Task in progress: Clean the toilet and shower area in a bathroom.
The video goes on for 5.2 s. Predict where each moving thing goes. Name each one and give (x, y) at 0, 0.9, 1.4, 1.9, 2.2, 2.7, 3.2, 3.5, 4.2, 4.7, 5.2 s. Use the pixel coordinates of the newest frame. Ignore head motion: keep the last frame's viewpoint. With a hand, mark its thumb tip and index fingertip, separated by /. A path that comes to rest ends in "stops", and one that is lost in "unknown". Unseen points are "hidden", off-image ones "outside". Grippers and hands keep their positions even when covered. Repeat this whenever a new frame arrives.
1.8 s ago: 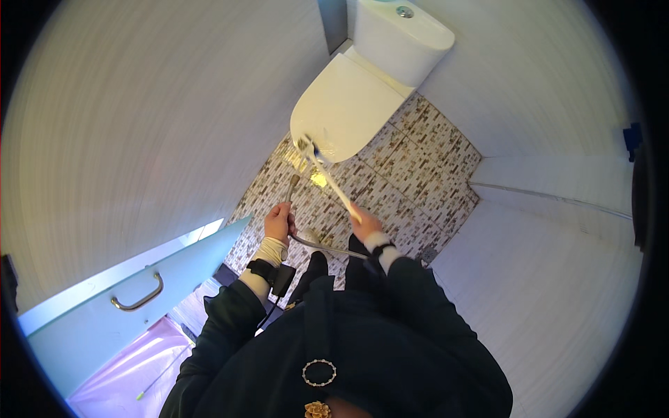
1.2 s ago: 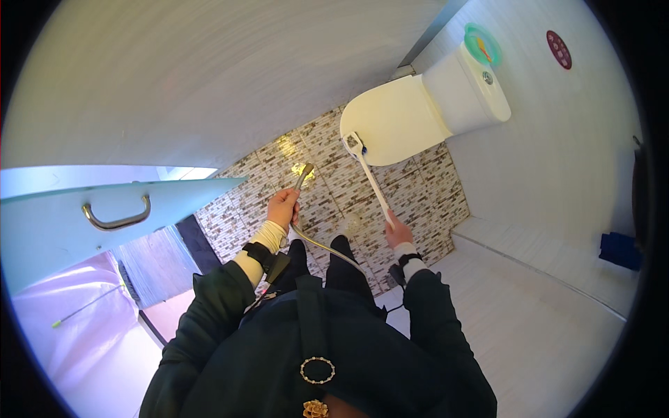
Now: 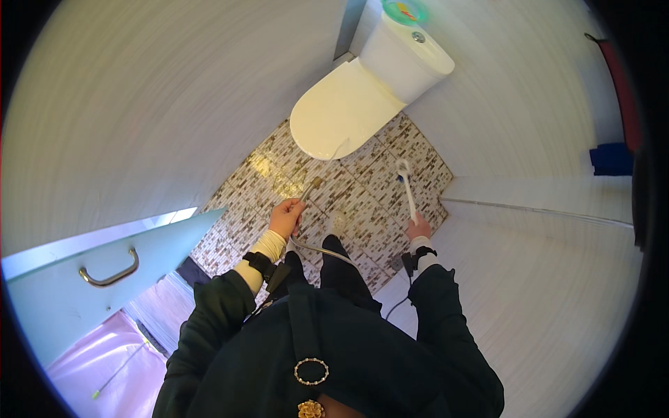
white toilet brush with blue bristles: (409, 192) (413, 186) (452, 89) (418, 113) (376, 111) (360, 135) (402, 173) (397, 182) (370, 170) (366, 161) (380, 158)
metal shower hose with brass end: (292, 226) (371, 148) (373, 146) (342, 146) (313, 179) (278, 218) (275, 214) (277, 208) (266, 202) (269, 199) (269, 194)
white toilet lid: (341, 111) (341, 111) (341, 111) (341, 111) (341, 111) (341, 111) (341, 111) (341, 111) (341, 111) (345, 114) (350, 97)
left hand: (301, 204)/(301, 204) (387, 117)/(385, 120) (386, 114)/(386, 117) (339, 109)/(339, 114) (302, 139)/(304, 144) (261, 184)/(264, 186) (258, 179)/(262, 182) (267, 176)/(270, 180) (256, 179)/(258, 181) (257, 180)/(259, 182) (255, 173)/(257, 177)
right hand: (408, 219)/(415, 211) (406, 219)/(407, 219) (448, 129)/(454, 123) (429, 153)/(432, 143) (396, 142)/(397, 133) (382, 165)/(383, 156) (411, 197)/(412, 196) (386, 190)/(389, 196) (360, 168)/(355, 172) (352, 163)/(348, 163) (380, 149)/(379, 152)

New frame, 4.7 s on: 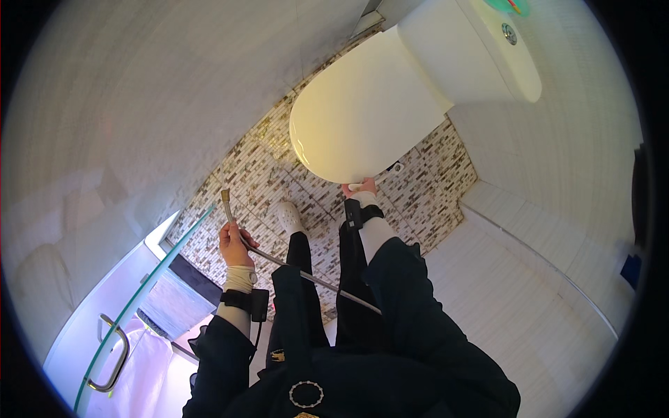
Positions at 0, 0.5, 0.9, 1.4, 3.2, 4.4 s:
white toilet brush with blue bristles: (385, 173) (405, 204) (507, 151) (521, 123) (422, 182) (430, 173)
metal shower hose with brass end: (250, 248) (249, 243) (257, 241) (257, 244) (252, 242) (251, 231)
white toilet lid: (364, 110) (376, 102) (450, 70) (463, 54) stops
white toilet seat ring: hidden (356, 114) (356, 114) (356, 114) (356, 114) (381, 104)
left hand: (233, 222)/(237, 222) (230, 214)/(234, 216) (236, 213)/(240, 213) (236, 215)/(241, 216) (233, 215)/(237, 219) (235, 200)/(239, 203)
right hand: (366, 175)/(361, 172) (407, 189)/(406, 193) (504, 157)/(503, 161) (518, 127)/(512, 121) (387, 205)/(393, 206) (428, 178)/(423, 173)

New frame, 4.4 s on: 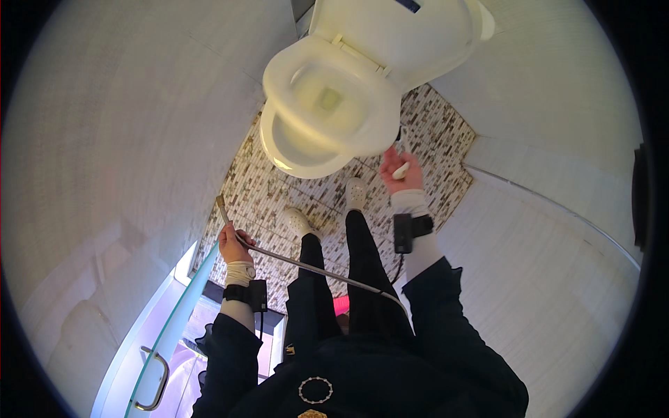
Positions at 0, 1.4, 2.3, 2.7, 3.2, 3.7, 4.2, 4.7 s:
white toilet brush with blue bristles: (405, 149) (374, 100) (390, 111) (363, 87) (383, 99) (402, 114) (351, 162) (351, 165)
metal shower hose with brass end: (249, 247) (341, 197) (343, 194) (351, 200) (348, 210) (348, 212) (319, 227) (320, 230)
white toilet seat ring: (331, 98) (393, 24) stops
left hand: (228, 223)/(233, 224) (334, 154)/(335, 157) (328, 157)/(328, 156) (340, 159)/(340, 157) (343, 165)/(344, 164) (342, 168)/(343, 166) (299, 191)/(302, 191) (299, 195)/(302, 192)
right hand: (403, 155)/(398, 151) (402, 147)/(397, 129) (424, 160)/(419, 144) (397, 131)/(392, 113) (421, 146)/(417, 130) (431, 151)/(428, 135) (360, 171)/(355, 156) (359, 177)/(355, 160)

